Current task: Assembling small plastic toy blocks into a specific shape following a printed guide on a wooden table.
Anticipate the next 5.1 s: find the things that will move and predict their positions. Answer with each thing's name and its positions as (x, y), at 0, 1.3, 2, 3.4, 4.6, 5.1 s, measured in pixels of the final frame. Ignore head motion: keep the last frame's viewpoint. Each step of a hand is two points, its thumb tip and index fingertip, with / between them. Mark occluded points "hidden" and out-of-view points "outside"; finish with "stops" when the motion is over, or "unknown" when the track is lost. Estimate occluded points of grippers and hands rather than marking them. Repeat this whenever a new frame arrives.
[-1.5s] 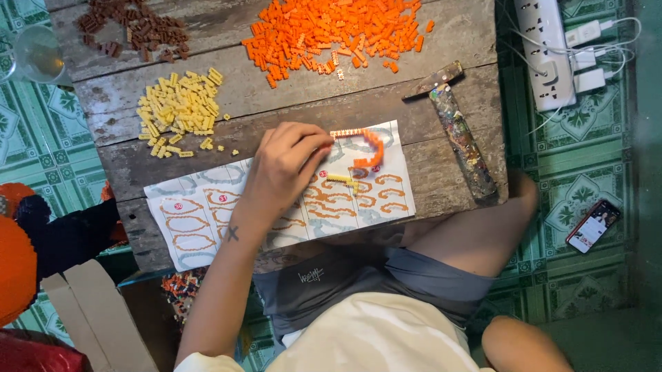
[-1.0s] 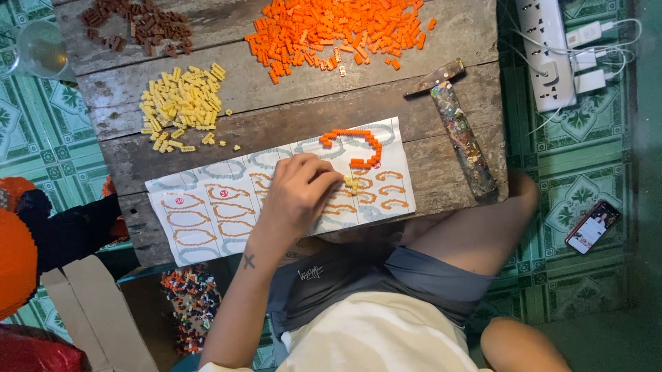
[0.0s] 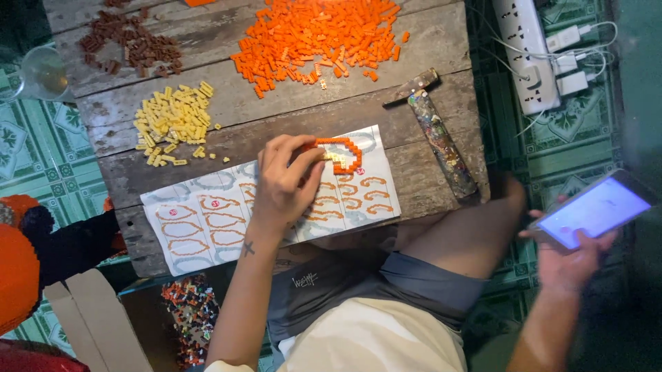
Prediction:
curved orange block piece: (345, 148) (353, 142) (329, 137) (347, 140) (335, 115) (333, 114)
yellow block strip: (336, 158) (335, 149) (320, 142) (330, 143) (320, 115) (319, 115)
smartphone with blue-lit screen: (592, 213) (532, 187) stops
left hand: (321, 161)/(319, 150) (324, 152)/(315, 142) (316, 150)/(312, 146) (313, 145)/(310, 138) (311, 142)/(318, 122) (313, 141)/(317, 122)
right hand: (571, 227)/(597, 195) (578, 167)/(583, 160) (330, 143)/(322, 147) (360, 134)/(350, 114) (326, 135)/(337, 101) (325, 135)/(337, 102)

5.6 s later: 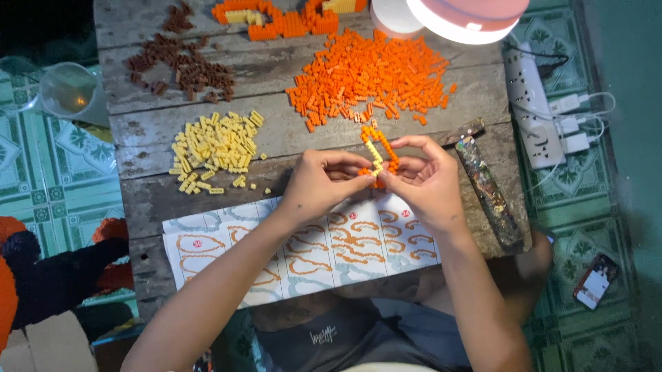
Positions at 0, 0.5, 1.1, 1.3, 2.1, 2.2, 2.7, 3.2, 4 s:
curved orange block piece: (383, 154) (380, 155) (418, 134) (421, 130) (432, 205) (431, 215) (375, 192) (356, 189) (360, 190)
yellow block strip: (374, 156) (372, 158) (411, 136) (414, 133) (422, 203) (421, 214) (369, 189) (349, 193) (354, 194)
large orange and yellow block assembly: (291, 21) (291, 21) (291, 21) (298, 25) (401, 150) (405, 181) (395, 207) stops
left hand: (372, 182)/(371, 163) (373, 181)/(369, 163) (280, 49)/outside (267, 45)/outside (336, 159)/(359, 142) (363, 193)/(370, 172) (345, 212)/(354, 162) (341, 197)/(345, 168) (341, 198)/(340, 174)
right hand: (376, 176)/(391, 143) (374, 176)/(389, 146) (425, 148)/(435, 128) (420, 152)/(438, 125) (429, 244)/(448, 186) (430, 253)/(448, 200) (399, 217)/(387, 181) (368, 221)/(364, 195) (447, 202)/(440, 183)

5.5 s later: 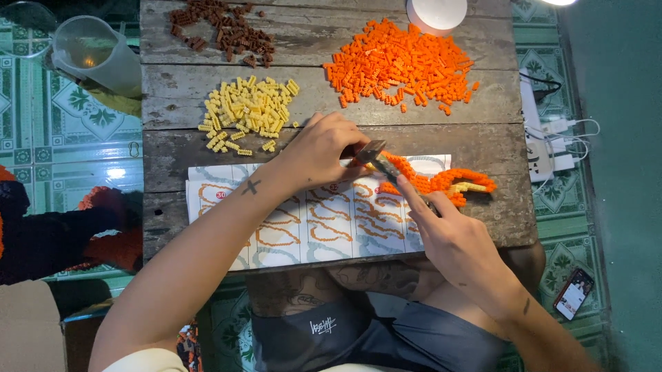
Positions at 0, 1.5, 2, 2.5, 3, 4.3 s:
yellow block strip: (371, 167) hidden (385, 169) (382, 169) (377, 166) (381, 171)
paint-speckled hammer: (398, 178) (405, 182) (417, 171) (405, 170) (448, 171) (439, 191)
left hand: (370, 170)/(366, 156) (370, 167)/(368, 155) (365, 169)/(370, 150) (371, 171)/(373, 142) (365, 170)/(372, 141) (371, 175)/(370, 150)
right hand: (418, 217)/(403, 181) (428, 222)/(416, 188) (435, 213)/(425, 176) (428, 209)/(412, 174) (461, 210)/(459, 170) (450, 230)/(452, 197)

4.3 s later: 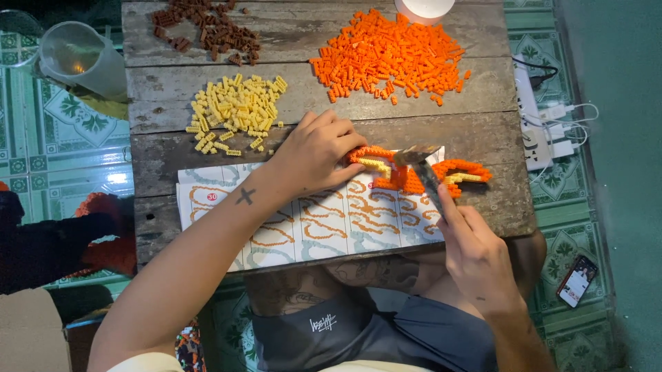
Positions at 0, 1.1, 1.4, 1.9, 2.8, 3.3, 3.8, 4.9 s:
paint-speckled hammer: (429, 184) (428, 201) (427, 201) (415, 204) (419, 200) (431, 192) (414, 183) (409, 184)
right hand: (446, 223)/(445, 190) (445, 246)/(445, 216) (443, 246)/(444, 217) (436, 247)/(432, 219) (440, 244)/(436, 215) (443, 234)/(445, 204) (437, 223)/(427, 194) (430, 222)/(424, 194)

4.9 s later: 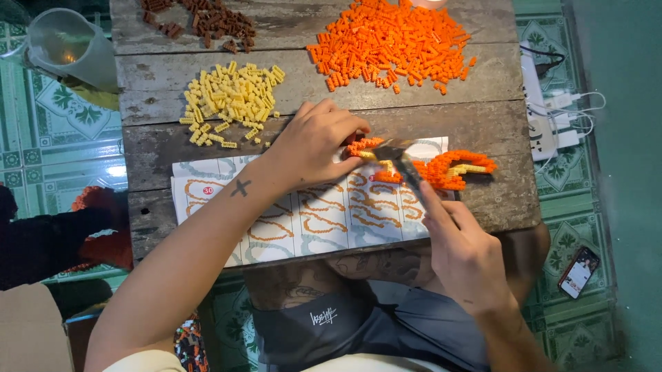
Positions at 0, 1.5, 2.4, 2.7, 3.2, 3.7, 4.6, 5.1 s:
paint-speckled hammer: (411, 178) (435, 179) (442, 192) (441, 192) (449, 182) (439, 181) (437, 172) (483, 176)
right hand: (432, 216)/(426, 188) (450, 220)/(452, 192) (457, 237)/(457, 210) (459, 234)/(459, 206) (461, 223)/(462, 193) (463, 221)/(456, 196) (458, 215)/(454, 183) (489, 217)/(497, 184)

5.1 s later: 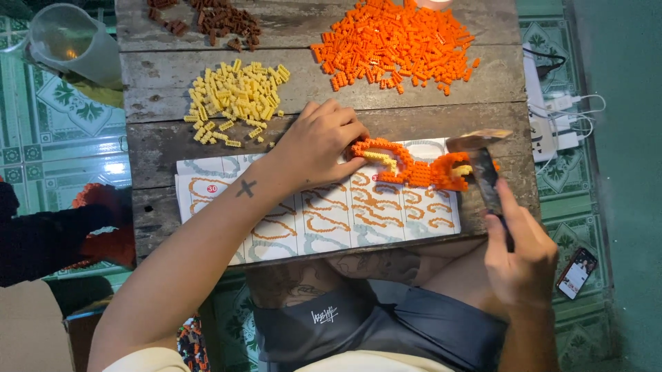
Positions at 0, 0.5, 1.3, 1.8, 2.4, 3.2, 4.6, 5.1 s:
curved orange block piece: (385, 152) (376, 149) (375, 103) outside outside outside hidden hidden
yellow block strip: (381, 158) (377, 157) (364, 109) outside outside outside hidden hidden
large orange and yellow block assembly: (421, 173) (427, 172) (415, 124) outside outside outside outside hidden
paint-speckled hammer: (487, 178) (438, 173) (543, 132) (550, 120) (551, 112) (571, 83) stops
left hand: (366, 164)/(364, 137) (371, 164)/(366, 138) (347, 107)/(355, 82) outside (285, 13)/outside (295, 156)/(293, 147) (379, 194)/(382, 189) (381, 189)/(383, 184)
right hand: (492, 218)/(502, 185) (451, 217)/(446, 183) (520, 191)/(518, 158) (521, 193)/(515, 163) (515, 192)/(518, 160) (507, 168)/(509, 142) (433, 195)/(426, 191) (400, 188)/(398, 186)

